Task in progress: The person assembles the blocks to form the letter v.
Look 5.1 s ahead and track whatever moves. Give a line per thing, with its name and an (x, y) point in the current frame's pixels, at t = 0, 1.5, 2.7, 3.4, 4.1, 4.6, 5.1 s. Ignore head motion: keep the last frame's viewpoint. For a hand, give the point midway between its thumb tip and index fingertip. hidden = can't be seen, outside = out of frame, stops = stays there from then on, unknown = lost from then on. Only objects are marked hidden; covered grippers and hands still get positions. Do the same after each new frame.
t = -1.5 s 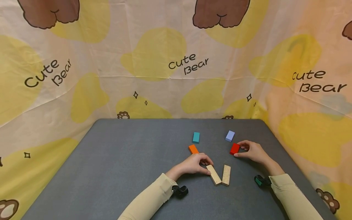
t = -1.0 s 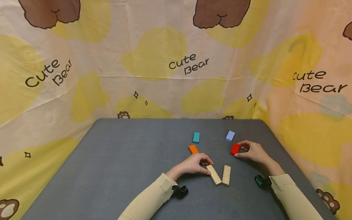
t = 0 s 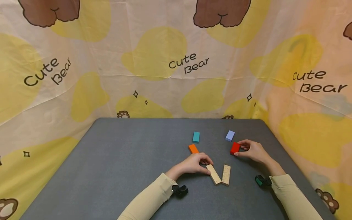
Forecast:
red block: (235, 149) (234, 149) (233, 152) (231, 154) (230, 155) stops
right hand: (235, 149) (233, 150) (232, 153) (231, 154) (230, 156) stops

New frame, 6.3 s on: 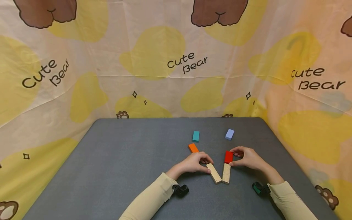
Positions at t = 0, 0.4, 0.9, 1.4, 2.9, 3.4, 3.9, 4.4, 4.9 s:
right hand: (228, 158) (228, 158) (228, 158) (228, 158) (230, 149) (231, 144) (233, 140) (233, 137) (232, 135)

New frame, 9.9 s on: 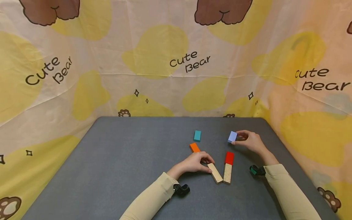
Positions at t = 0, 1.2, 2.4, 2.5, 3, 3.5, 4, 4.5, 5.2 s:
lavender block: (232, 137) (234, 141) (233, 144) stops
right hand: (233, 138) (234, 142) (233, 145) stops

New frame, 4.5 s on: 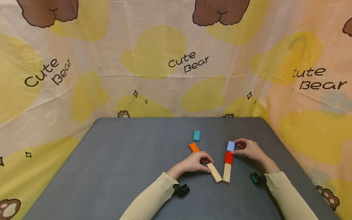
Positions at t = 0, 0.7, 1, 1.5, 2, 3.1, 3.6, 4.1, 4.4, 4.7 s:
left hand: (211, 168) (211, 168) (211, 167) (211, 168) (211, 168) (205, 159) (198, 150) (194, 148) stops

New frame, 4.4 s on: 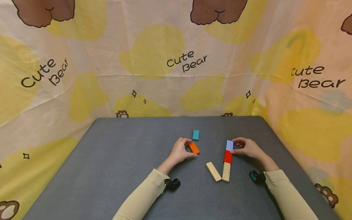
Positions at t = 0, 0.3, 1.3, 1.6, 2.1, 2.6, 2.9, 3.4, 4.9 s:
orange block: (194, 148) (194, 148) (194, 148) (194, 148) (194, 147) (195, 148) (195, 147) (196, 147) (203, 149)
left hand: (193, 149) (193, 150) (192, 149) (192, 150) (193, 149) (193, 149) (193, 149) (194, 148) (201, 151)

